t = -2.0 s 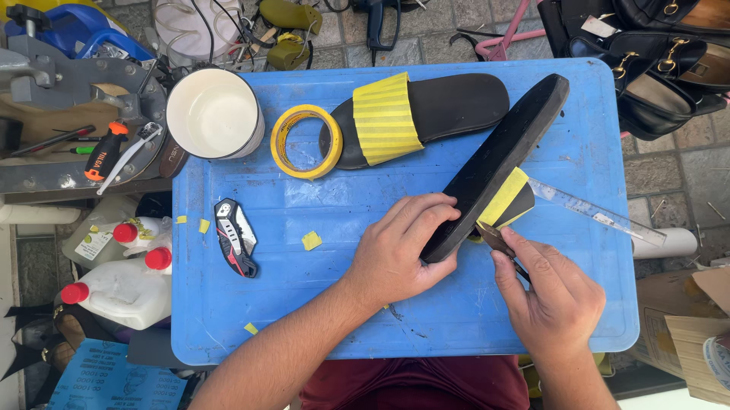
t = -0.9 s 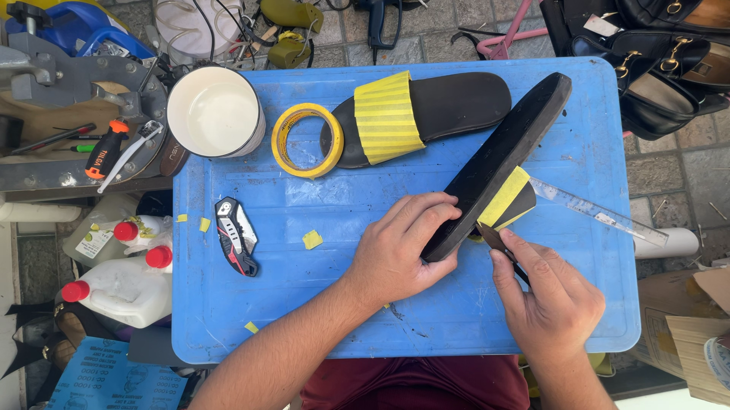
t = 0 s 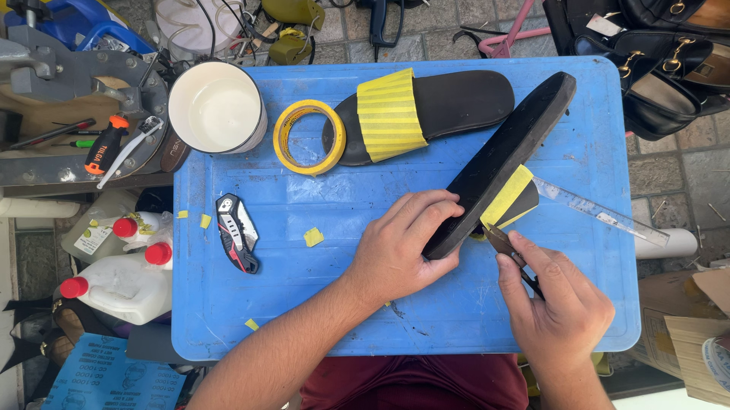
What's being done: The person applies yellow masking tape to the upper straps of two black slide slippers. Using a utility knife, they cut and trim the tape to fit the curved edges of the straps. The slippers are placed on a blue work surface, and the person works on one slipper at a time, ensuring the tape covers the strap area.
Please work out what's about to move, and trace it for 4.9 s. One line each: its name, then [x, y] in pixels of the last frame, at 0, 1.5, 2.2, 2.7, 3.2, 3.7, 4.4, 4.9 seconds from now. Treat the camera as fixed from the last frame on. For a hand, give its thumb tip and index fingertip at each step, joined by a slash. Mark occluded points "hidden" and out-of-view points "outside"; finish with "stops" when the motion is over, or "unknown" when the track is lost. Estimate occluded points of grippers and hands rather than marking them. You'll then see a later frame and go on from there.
black slide slipper with yellow-taped strap: [502, 169] [502, 169] [500, 170] [499, 169] [500, 167] [500, 167] [500, 170] [476, 186]
black thread snips: [511, 255] [505, 252] [503, 270] [495, 273] [474, 263] [504, 248] [508, 253] [565, 225]
left hand: [458, 249]/[457, 211] [456, 248]/[461, 212] [454, 251]/[454, 211] [451, 246]/[452, 207] [458, 254]/[453, 207] [452, 249]/[456, 207] [453, 247]/[457, 210] [402, 208]/[412, 171]
right hand: [500, 255]/[517, 237] [496, 248]/[508, 235] [481, 265]/[481, 224] [478, 254]/[481, 228] [481, 263]/[474, 234] [476, 225]/[493, 222] [475, 227]/[491, 217] [542, 211]/[542, 197]

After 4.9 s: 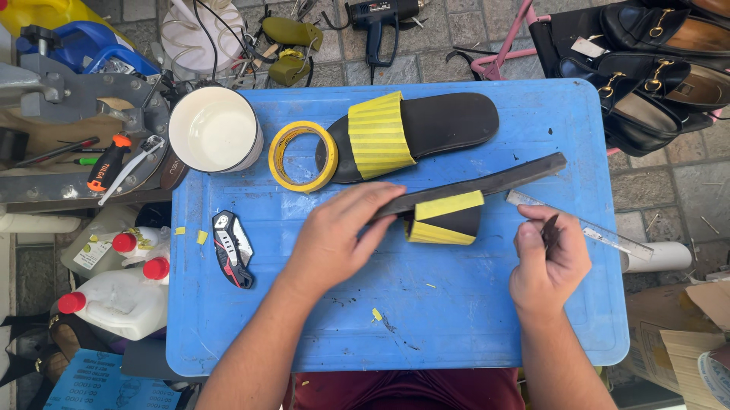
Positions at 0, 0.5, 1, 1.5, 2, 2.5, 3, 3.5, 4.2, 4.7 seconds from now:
black slide slipper with yellow-taped strap: [462, 199] [426, 196] [409, 264] [409, 270] [410, 273] [399, 257] [394, 258] [389, 250] [397, 252] [433, 200]
black thread snips: [550, 236] [555, 237] [517, 236] [511, 231] [507, 246] [487, 237] [480, 202] [474, 208] [485, 216] [494, 222]
left hand: [392, 221]/[401, 185] [341, 173]/[346, 154] [371, 191]/[372, 183] [373, 215]/[367, 197] [388, 317]/[404, 225] [375, 330]/[387, 243] [446, 212]/[453, 184] [454, 202]/[457, 193] [411, 202]/[407, 179] [436, 237]/[436, 171]
right hand: [528, 222]/[528, 209] [588, 224]/[568, 198] [525, 215]/[531, 210] [499, 224]/[502, 206] [471, 247]/[469, 224] [458, 246]/[453, 221] [449, 209]/[442, 183] [447, 208]/[433, 188] [423, 302]/[422, 260] [455, 260]/[460, 233]

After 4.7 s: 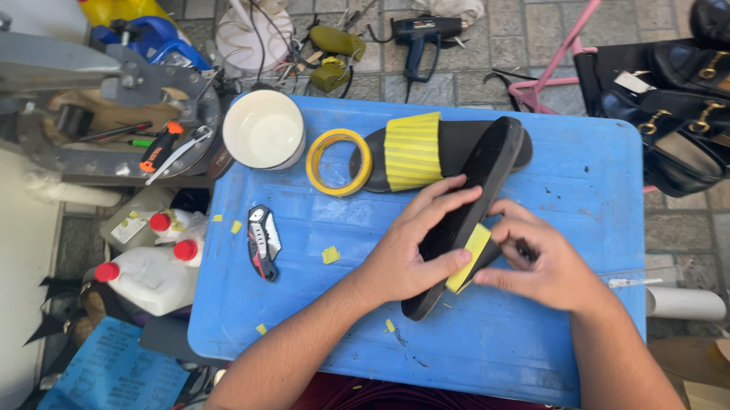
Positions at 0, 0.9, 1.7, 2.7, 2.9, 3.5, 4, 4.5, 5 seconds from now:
black slide slipper with yellow-taped strap: [465, 221] [488, 222] [476, 215] stops
black thread snips: [525, 251] [536, 235] [530, 251] [532, 263] [532, 262] [531, 262] [531, 234] [539, 255] [531, 266]
left hand: [466, 259]/[474, 194] [491, 277]/[467, 185] [472, 262]/[470, 202] [474, 266]/[469, 202] stops
right hand: [480, 283]/[488, 257] [501, 236]/[504, 237] [525, 236]/[512, 222] [527, 254]/[505, 237] [528, 252]/[505, 237] [521, 251]/[501, 242] [497, 245]/[494, 239] [542, 236]/[513, 237] [520, 254]/[503, 242]

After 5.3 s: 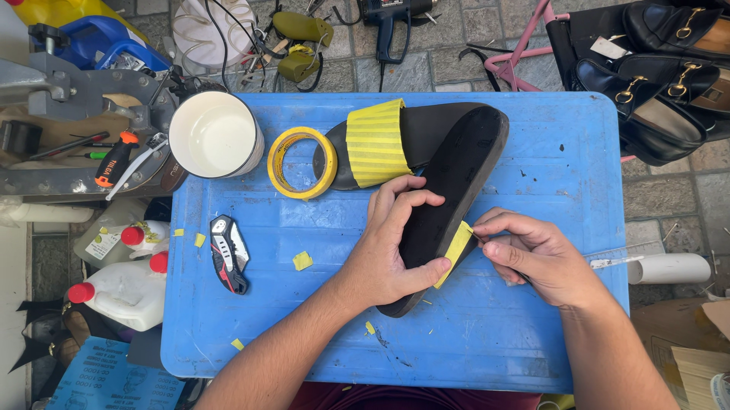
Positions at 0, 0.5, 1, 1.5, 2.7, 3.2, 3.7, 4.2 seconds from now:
left hand: [447, 267]/[438, 200] [445, 268]/[438, 199] [446, 267]/[437, 199] [447, 267]/[438, 201] [454, 274]/[443, 205] [454, 274]/[446, 205] stops

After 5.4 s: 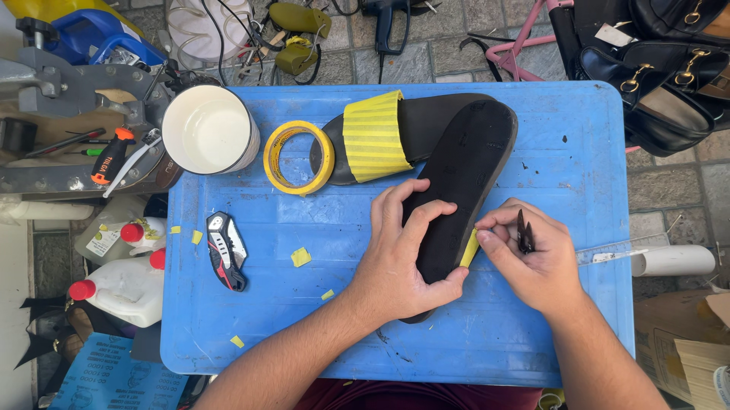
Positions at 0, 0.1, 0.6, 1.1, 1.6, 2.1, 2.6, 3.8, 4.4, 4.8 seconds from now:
black slide slipper with yellow-taped strap: [459, 211] [460, 210] [461, 212] [446, 211] [445, 210] [448, 209] [452, 208] [449, 212] [440, 212] [441, 201]
black thread snips: [525, 233] [523, 231] [513, 217] [535, 228] [541, 235] [515, 269] [511, 224] [494, 276] [501, 273] [533, 216]
left hand: [461, 278]/[450, 206] [462, 279]/[452, 208] [460, 280]/[455, 209] [442, 269]/[437, 200] [442, 269]/[438, 198] [441, 266]/[437, 198] [452, 270]/[439, 200] [474, 262]/[446, 208] [456, 257]/[434, 205] [437, 246]/[431, 197]
right hand: [485, 236]/[484, 231] [484, 235]/[483, 231] [484, 220]/[480, 224] [496, 230]/[503, 212] [500, 227]/[515, 236] [468, 248]/[505, 267] [506, 238]/[489, 215] [487, 243]/[483, 232] [496, 236]/[491, 229] [538, 185]/[537, 179]

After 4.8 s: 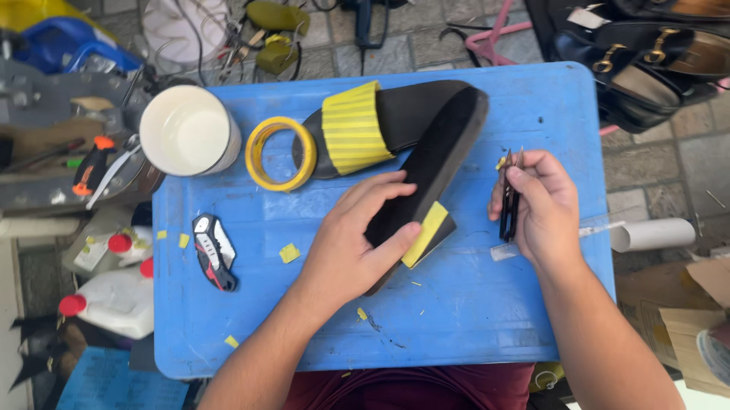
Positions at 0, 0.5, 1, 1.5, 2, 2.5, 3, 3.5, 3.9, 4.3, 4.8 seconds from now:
black slide slipper with yellow-taped strap: [422, 191] [410, 206] [402, 202] [402, 202] [402, 202] [402, 202] [402, 202] [426, 190] [407, 179] [389, 183] [389, 183]
black thread snips: [510, 199] [532, 205] [558, 193] [569, 191] [537, 228] [517, 229] [440, 230] [435, 249] [440, 225] [475, 248] hidden
roll of yellow masking tape: [281, 154] [281, 154] [281, 154] [281, 154] [281, 154] [281, 154] [281, 154] [281, 154] [271, 168] [382, 257] [489, 238]
left hand: [417, 231]/[409, 185] [381, 267]/[384, 216] outside outside [528, 219]/[520, 212] [225, 263]/[232, 251] [100, 299]/[85, 293] [289, 205]/[263, 181] [273, 218]/[252, 202] [355, 317]/[345, 284] [411, 300]/[411, 263]
right hand: [512, 169]/[511, 164] [542, 166]/[530, 173] [573, 153]/[554, 154] [579, 151]/[562, 151] [536, 200]/[523, 197] [486, 215]/[482, 213] [411, 231]/[406, 210] [404, 246]/[407, 228] [409, 230]/[410, 209] [429, 244]/[439, 205] [473, 224]/[475, 212]

